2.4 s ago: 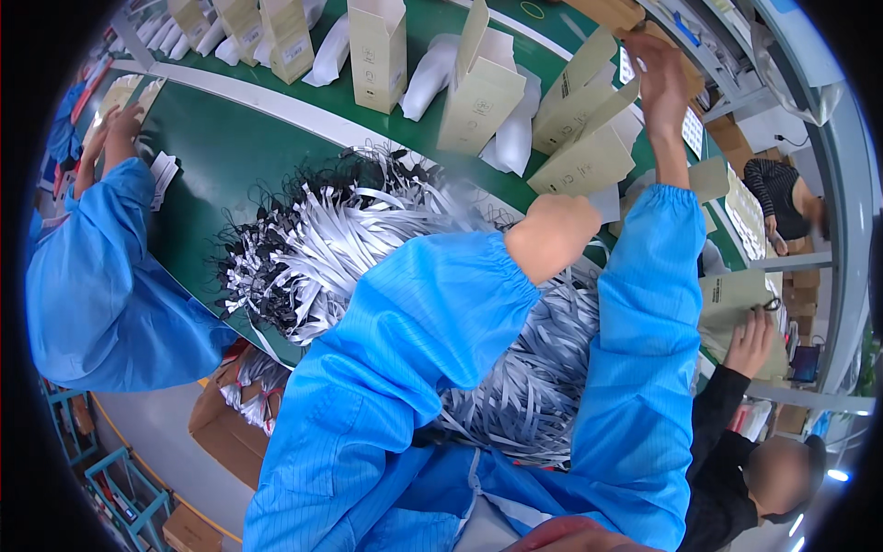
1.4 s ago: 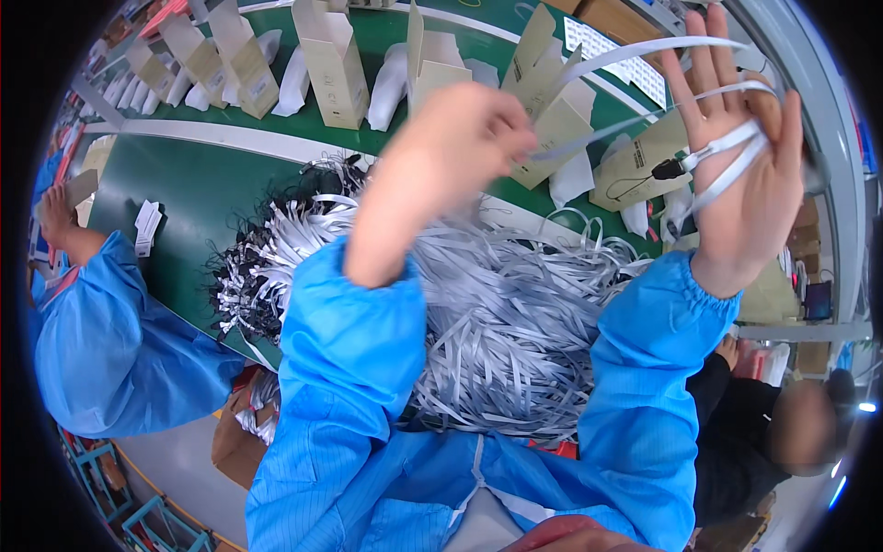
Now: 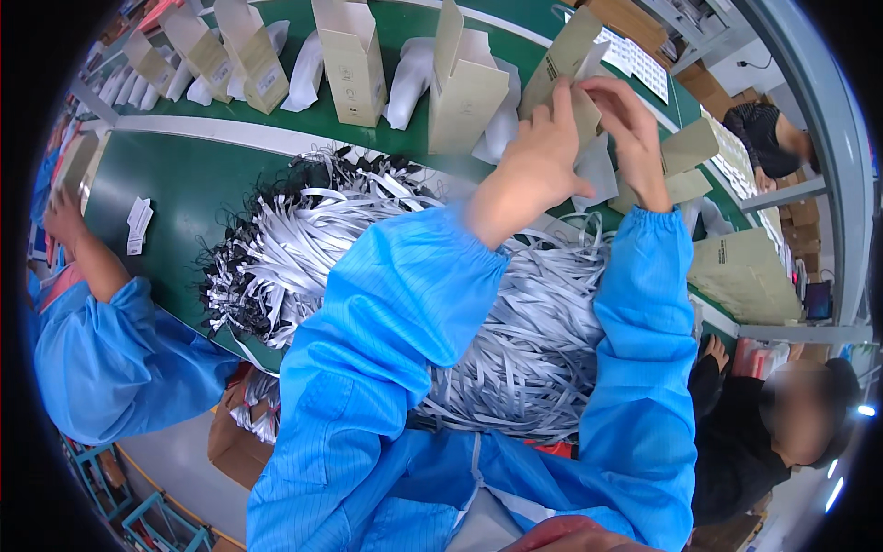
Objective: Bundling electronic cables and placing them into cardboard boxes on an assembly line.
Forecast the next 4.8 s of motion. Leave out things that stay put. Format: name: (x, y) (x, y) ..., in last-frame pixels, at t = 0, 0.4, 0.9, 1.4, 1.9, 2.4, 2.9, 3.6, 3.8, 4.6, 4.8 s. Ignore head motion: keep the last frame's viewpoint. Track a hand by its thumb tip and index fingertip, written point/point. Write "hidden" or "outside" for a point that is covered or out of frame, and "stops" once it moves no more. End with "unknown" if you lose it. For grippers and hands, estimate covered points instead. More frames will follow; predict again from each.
grey lanyard strap: hidden hidden (675, 222) (662, 153) (618, 57) (636, 22) (628, 48) (615, 87) (625, 101) (667, 125) (663, 94)
open beige cardboard box: (466, 99) (466, 99) (466, 99) (466, 99) (466, 99) (533, 129) (537, 134) (553, 148) (557, 151) (598, 175) (607, 183)
left hand: (585, 188)/(552, 82) (572, 212)/(543, 184) (634, 264)/(611, 229) (672, 115)/(668, 135) (583, 26)/outside (548, 124)/(498, 20) (551, 131)/(511, 31) (565, 147)/(537, 41) (572, 151)/(550, 44) (595, 176)/(597, 57) (613, 179)/(599, 59)
right hand: (604, 99)/(591, 86) (613, 204)/(627, 223) (722, 168)/(685, 173) (602, 175)/(637, 125) (632, 10)/(615, 42) outside/(635, 19) (554, 74)/(539, 70) (606, 87)/(594, 80) (627, 130)/(615, 117) (671, 139)/(661, 148) (666, 116)/(647, 126)

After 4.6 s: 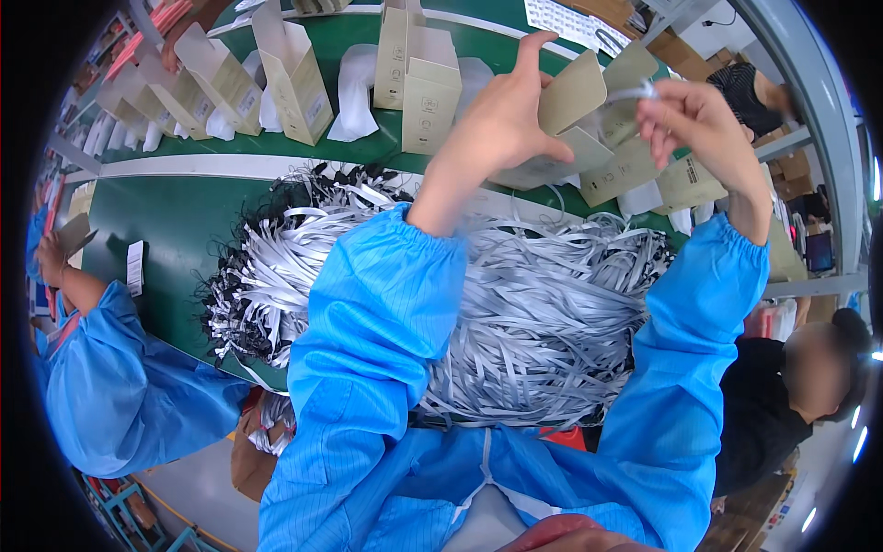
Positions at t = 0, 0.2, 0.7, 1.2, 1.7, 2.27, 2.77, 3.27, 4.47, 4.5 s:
grey lanyard strap: (632, 94) (622, 63) hidden hidden hidden hidden hidden hidden hidden hidden
grey lanyard strap: hidden hidden hidden hidden (582, 95) (630, 114) (554, 8) hidden hidden hidden
open beige cardboard box: (566, 155) (577, 161) (581, 139) (628, 164) stops
left hand: (568, 156)/(552, 38) (587, 156)/(554, 39) (560, 162)/(540, 98) (552, 177)/(558, 168) outside (622, 138)/(617, 126) (514, 32)/(518, 14) (545, 127)/(493, 24) (558, 197)/(572, 175) (568, 198)/(583, 166)
right hand: (637, 107)/(630, 118) (628, 85)/(611, 98) (584, 142)/(589, 91) (625, 125)/(642, 93) (625, 169)/(593, 186) (710, 4)/(707, 23) outside (599, 7)/(580, 28) (768, 61)/(711, 52) (780, 65)/(724, 48)

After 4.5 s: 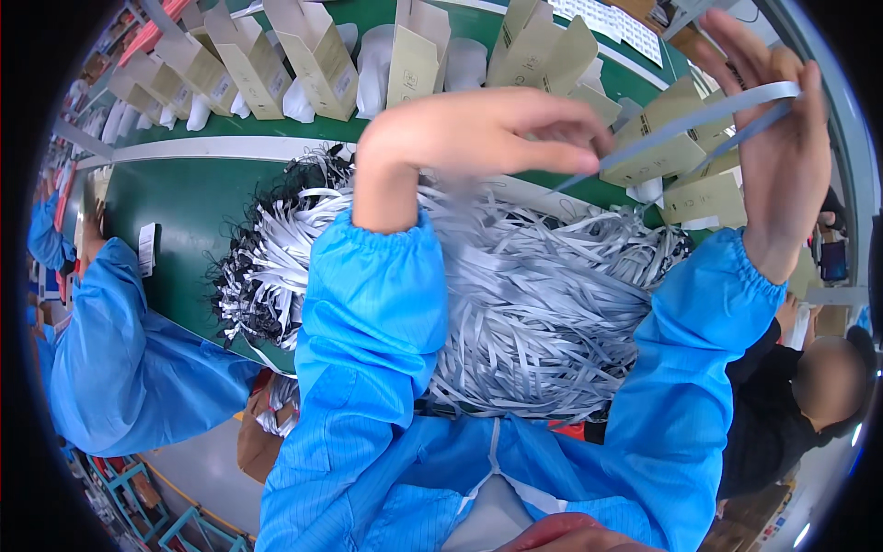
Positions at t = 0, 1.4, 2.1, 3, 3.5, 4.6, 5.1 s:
grey lanyard strap: (701, 117) (652, 6) hidden hidden hidden hidden hidden
grey lanyard strap: hidden hidden hidden (559, 199) hidden (734, 192) (614, 122)
left hand: (591, 186)/(606, 154) (601, 65)/(577, 36) (565, 67)/(548, 58) (565, 138)/(539, 126) (546, 167)/(544, 140) (677, 184)/(653, 247) (622, 27)/(632, 40)
right hand: (807, 62)/(752, 40) outside outside (583, 203)/(580, 200) (578, 241)/(585, 228) unknown

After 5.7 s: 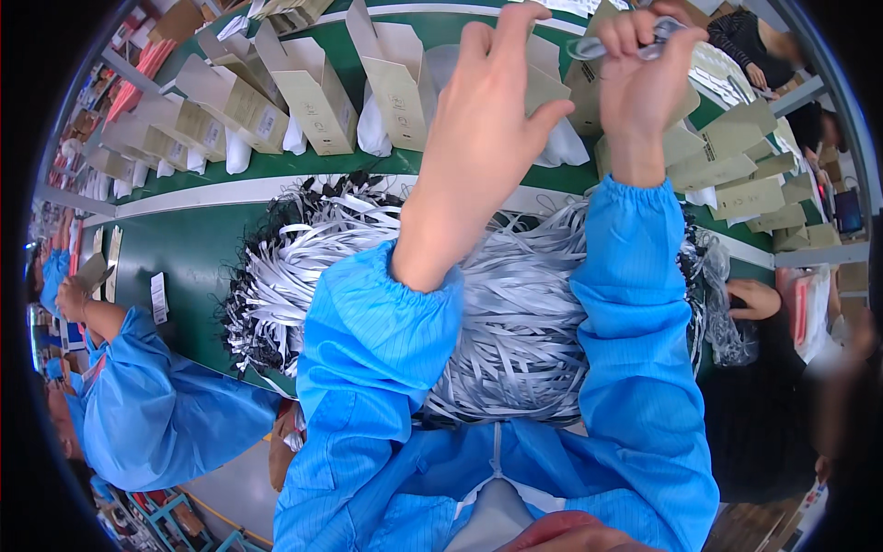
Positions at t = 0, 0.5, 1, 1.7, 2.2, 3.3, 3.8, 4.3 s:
grey lanyard strap: hidden hidden (556, 197) outside (616, 154) hidden hidden hidden
left hand: (562, 87)/(533, 41) (523, 202)/(509, 179) (529, 181)/(535, 173) (264, 38)/(254, 15) (581, 203)/(591, 221) (524, 226)/(505, 200) (531, 215)/(516, 202) (515, 173)/(520, 164)
right hand: (686, 27)/(651, 19) (560, 32)/(549, 55) (639, 7)/(597, 27) (675, 32)/(595, 42) (724, 28)/(686, 42) outside (491, 28)/(494, 51) (525, 41)/(517, 33)

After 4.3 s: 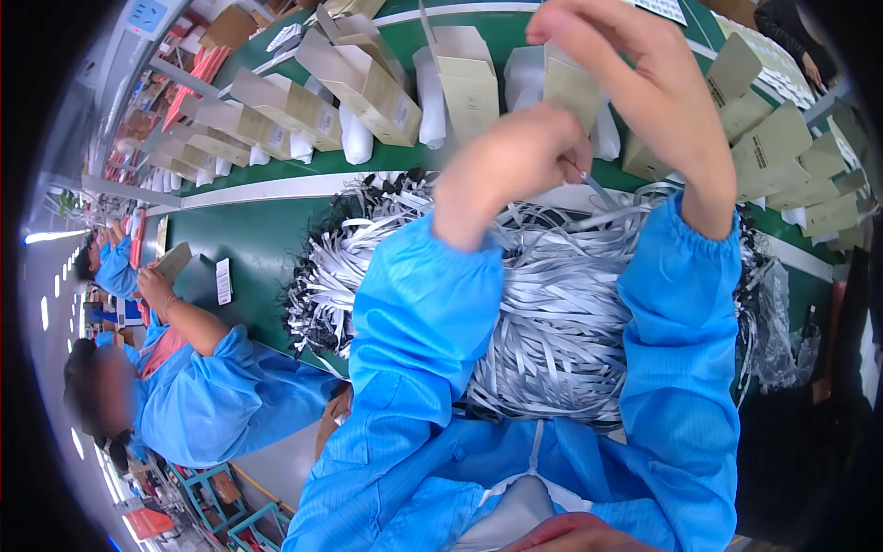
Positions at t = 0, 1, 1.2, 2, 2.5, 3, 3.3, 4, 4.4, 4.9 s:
grey lanyard strap: (596, 189) (618, 113) (613, 100) (566, 23) (524, 51) hidden hidden hidden hidden hidden
grey lanyard strap: hidden hidden hidden hidden hidden (459, 147) (437, 146) (517, 110) (362, 124) (507, 90)
left hand: (570, 169)/(575, 159) (596, 169)/(624, 143) (610, 143)/(607, 180) (510, 166)/(496, 138) (491, 185)/(492, 171) (439, 111)/(446, 99) (400, 92)/(401, 78) (442, 125)/(457, 149) (225, 97)/(269, 72) outside
right hand: (549, 39)/(547, 28) outside outside/(667, 26) outside (504, 25)/(503, 43) (486, 69)/(474, 76) (468, 212)/(478, 210) (660, 92)/(658, 64) (467, 219)/(475, 230) outside/(473, 38)

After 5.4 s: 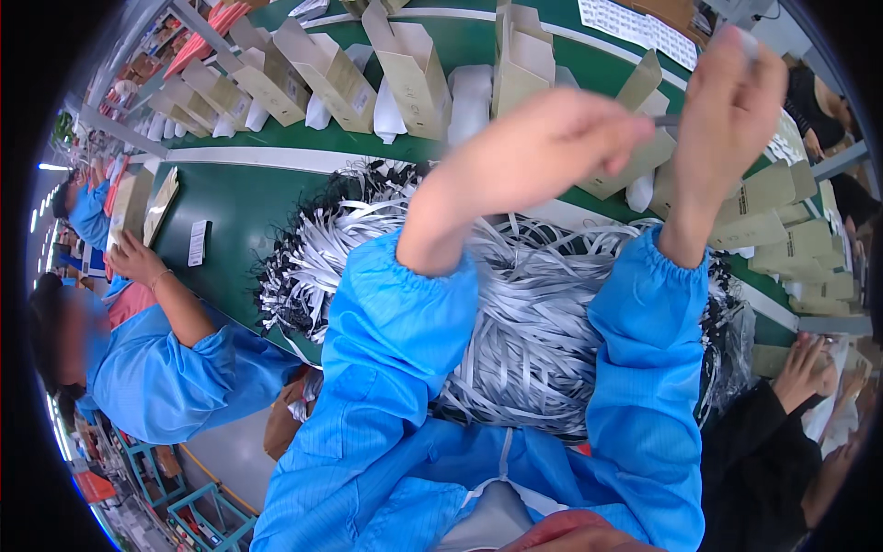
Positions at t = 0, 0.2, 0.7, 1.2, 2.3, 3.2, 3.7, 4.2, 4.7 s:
grey lanyard strap: (671, 121) (586, 58) outside hidden hidden hidden hidden hidden hidden
grey lanyard strap: hidden hidden hidden hidden (568, 86) (569, 122) (649, 125) (668, 77) hidden
left hand: (647, 127)/(609, 164) (581, 38)/(576, 80) (528, 178)/(515, 169) (516, 200)/(521, 183) (390, 114)/(390, 111) (569, 15)/(605, 20) (622, 149)/(612, 144) (556, 255)/(550, 228) (581, 253)/(563, 228)
right hand: (713, 47)/(686, 59) (597, 41)/(577, 58) outside outside/(551, 6) (676, 56)/(630, 68) (555, 136)/(560, 104) (734, 46)/(711, 63) (681, 41)/(667, 34) (676, 62)/(673, 56)

